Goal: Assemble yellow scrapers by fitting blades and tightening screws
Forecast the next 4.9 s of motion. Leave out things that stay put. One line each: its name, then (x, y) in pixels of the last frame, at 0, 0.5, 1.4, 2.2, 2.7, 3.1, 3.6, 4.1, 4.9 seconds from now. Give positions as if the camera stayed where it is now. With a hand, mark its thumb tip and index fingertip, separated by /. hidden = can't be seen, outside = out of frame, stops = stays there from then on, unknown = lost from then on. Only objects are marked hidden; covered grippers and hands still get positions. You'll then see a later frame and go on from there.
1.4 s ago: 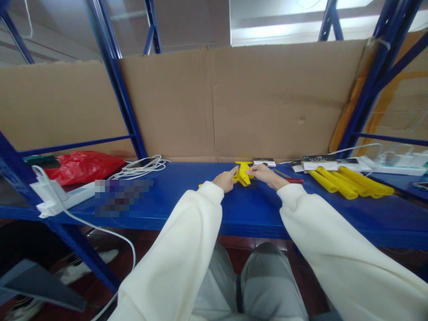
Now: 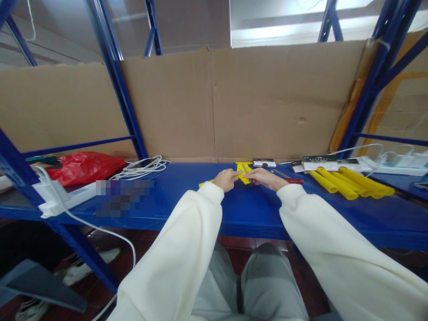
left hand: (236, 178)/(241, 171) (237, 179)/(242, 173) (238, 181)/(243, 175) (240, 184)/(245, 179) (240, 184)/(246, 179) (241, 184)/(247, 180) (241, 184)/(247, 180) (241, 184)/(247, 180) (239, 180)/(245, 174)
right hand: (240, 177)/(248, 179) (263, 171)/(257, 171) (265, 174)/(263, 177) (248, 170)/(248, 172) (247, 171)/(246, 173) (248, 171)/(245, 173) (249, 172)/(245, 174) (246, 172)/(246, 172) (242, 179)/(242, 179)

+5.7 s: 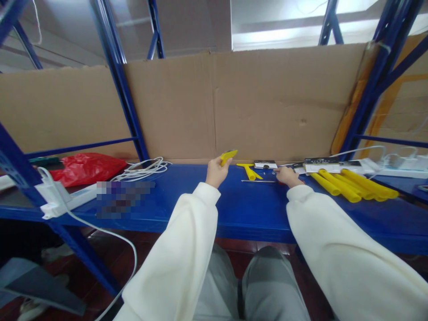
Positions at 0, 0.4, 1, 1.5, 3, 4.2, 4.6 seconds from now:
yellow scraper with handle: (225, 160) (218, 177) (227, 188) (226, 189) (228, 188) (222, 187) (222, 187)
left hand: (230, 159)/(231, 160) (226, 158)/(221, 162) (235, 167)/(235, 167) (241, 176)/(236, 179) (241, 176)/(239, 178) (229, 180)/(228, 179) (228, 179)/(227, 180)
right hand: (277, 175)/(272, 172) (276, 177)/(270, 174) (276, 175)/(273, 175) (253, 168)/(253, 173) (240, 173)/(242, 175) (283, 184)/(282, 182) (272, 187)/(274, 184)

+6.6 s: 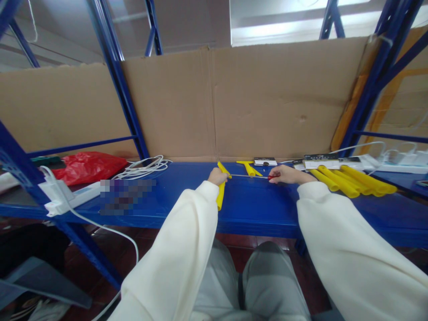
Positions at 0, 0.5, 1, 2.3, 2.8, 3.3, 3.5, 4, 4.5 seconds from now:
right hand: (266, 183)/(269, 181) (265, 183)/(270, 183) (263, 182)/(268, 184) (264, 176)/(264, 174) stops

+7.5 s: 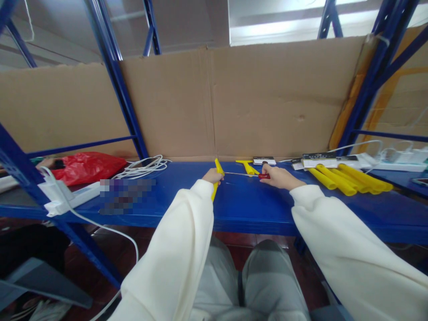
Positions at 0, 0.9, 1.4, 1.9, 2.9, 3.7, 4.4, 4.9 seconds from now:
left hand: (221, 179)/(224, 177) (221, 178)/(224, 178) (221, 178)/(225, 178) (221, 178)/(224, 178) (221, 179)/(224, 179) (222, 177)/(225, 177) (223, 175)/(223, 163) (225, 180)/(228, 172)
right hand: (261, 179)/(261, 174) (259, 181)/(260, 176) (258, 181)/(260, 178) (260, 180)/(260, 177) (259, 181)/(260, 178) (262, 178)/(264, 181) (263, 179)/(263, 178) (268, 169)/(264, 169)

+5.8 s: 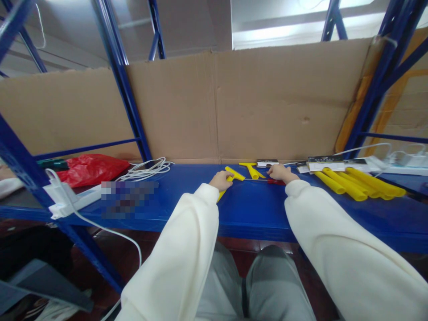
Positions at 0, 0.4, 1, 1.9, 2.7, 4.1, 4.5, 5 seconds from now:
left hand: (231, 183)/(235, 176) (231, 183)/(235, 176) (236, 181)/(240, 175) (238, 181)/(243, 175) (238, 179)/(244, 165) (234, 173)/(232, 164) (237, 177)/(236, 166) (238, 177)/(236, 165)
right hand: (269, 174)/(266, 175) (270, 175)/(269, 175) (246, 174)/(247, 176) (248, 174)/(250, 170) (249, 168)/(249, 168) unknown

